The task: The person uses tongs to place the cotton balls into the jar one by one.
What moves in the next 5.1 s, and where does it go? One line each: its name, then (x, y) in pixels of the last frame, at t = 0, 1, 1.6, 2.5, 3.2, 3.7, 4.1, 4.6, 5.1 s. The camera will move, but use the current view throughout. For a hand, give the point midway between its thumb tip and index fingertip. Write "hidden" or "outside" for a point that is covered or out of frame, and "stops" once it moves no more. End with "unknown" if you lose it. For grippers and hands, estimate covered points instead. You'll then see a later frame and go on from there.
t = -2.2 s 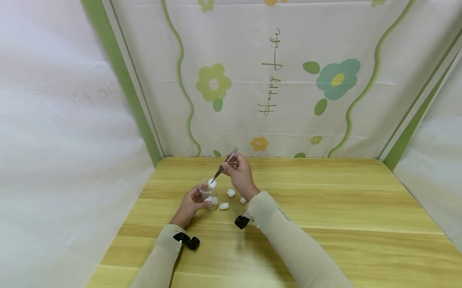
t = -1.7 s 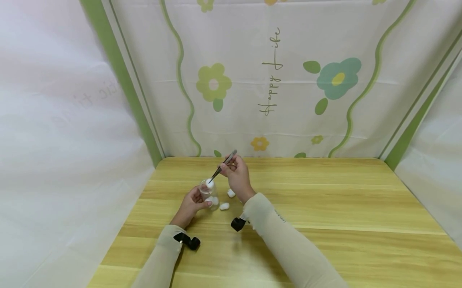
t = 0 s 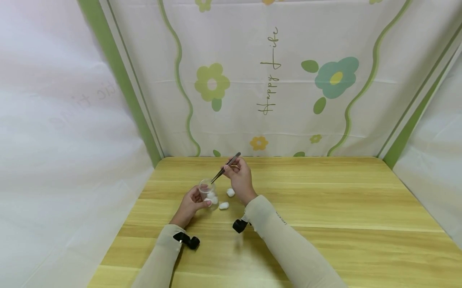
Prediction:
metal tweezers: (226, 167) (237, 171) (236, 182) (236, 185) stops
right hand: (226, 163) (237, 167) (236, 177) (236, 182) stops

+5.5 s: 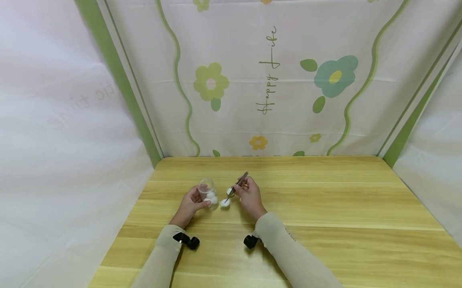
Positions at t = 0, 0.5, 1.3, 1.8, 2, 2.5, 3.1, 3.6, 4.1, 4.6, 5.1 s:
metal tweezers: (237, 186) (238, 184) (239, 179) (240, 175) (240, 174) (240, 171) (239, 168) (236, 165) (234, 163) (232, 164) (229, 165)
white cotton ball: (225, 202) (225, 201) (226, 195) (226, 190) (226, 190) (226, 187) (225, 184) (222, 181) (220, 180) (217, 180) (214, 181)
right hand: (236, 184) (237, 181) (239, 176) (240, 172) (240, 171) (240, 168) (239, 164) (236, 161) (234, 160) (231, 159) (228, 161)

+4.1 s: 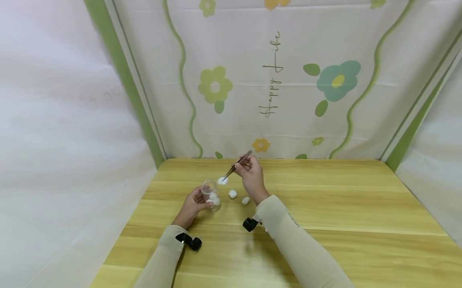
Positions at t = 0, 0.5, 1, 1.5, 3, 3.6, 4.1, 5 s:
metal tweezers: (237, 165) (235, 165) (232, 166) (229, 167) (225, 172) (225, 173) (226, 172) (231, 169)
white cotton ball: (222, 181) (219, 181) (216, 182) (213, 183) (210, 188) (211, 188) (211, 188) (214, 196)
right hand: (237, 161) (234, 161) (231, 162) (228, 163) (224, 169) (225, 170) (227, 169) (231, 166)

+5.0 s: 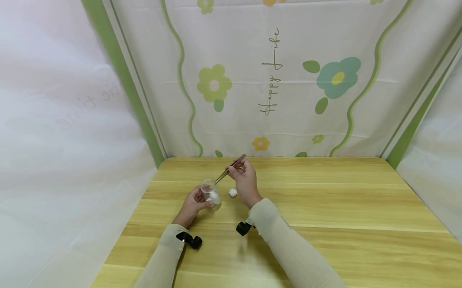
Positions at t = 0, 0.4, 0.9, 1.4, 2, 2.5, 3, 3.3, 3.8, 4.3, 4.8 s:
metal tweezers: (230, 168) (234, 167) (238, 169) (244, 171) (248, 174) (254, 177) (256, 179) (258, 180) (258, 181) (257, 184) (256, 184)
right hand: (230, 164) (234, 163) (239, 164) (245, 168) (249, 172) (256, 174) (257, 177) (259, 178) (259, 179) stops

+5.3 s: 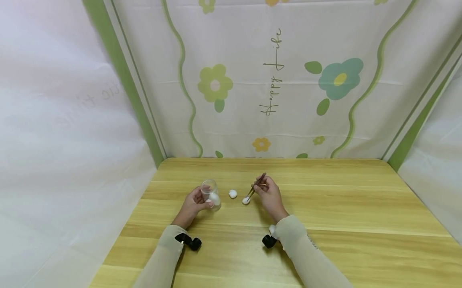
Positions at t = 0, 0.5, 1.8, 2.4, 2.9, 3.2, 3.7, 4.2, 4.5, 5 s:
metal tweezers: (256, 186) (257, 186) (261, 180) (260, 175) (260, 169) (257, 165) (252, 162) (243, 162) (237, 163) (227, 167)
white cotton ball: (246, 200) (247, 199) (246, 194) (244, 189) (243, 182) (241, 179) (235, 176) (226, 176) (220, 178) (211, 183)
right hand: (255, 184) (256, 183) (262, 177) (261, 172) (260, 165) (258, 162) (252, 158) (243, 158) (237, 159) (226, 164)

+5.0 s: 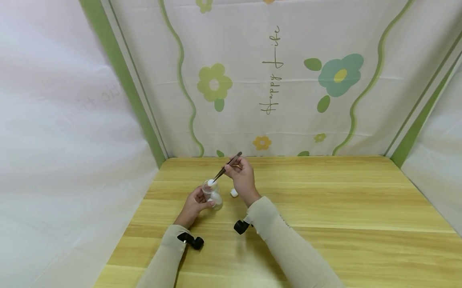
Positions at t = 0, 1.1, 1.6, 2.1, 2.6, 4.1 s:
metal tweezers: (227, 166) (231, 168) (231, 168) (234, 168) (238, 170) (242, 174)
white cotton ball: (212, 182) (212, 197) stops
right hand: (227, 163) (231, 164) (232, 164) (235, 164) (238, 166) (243, 171)

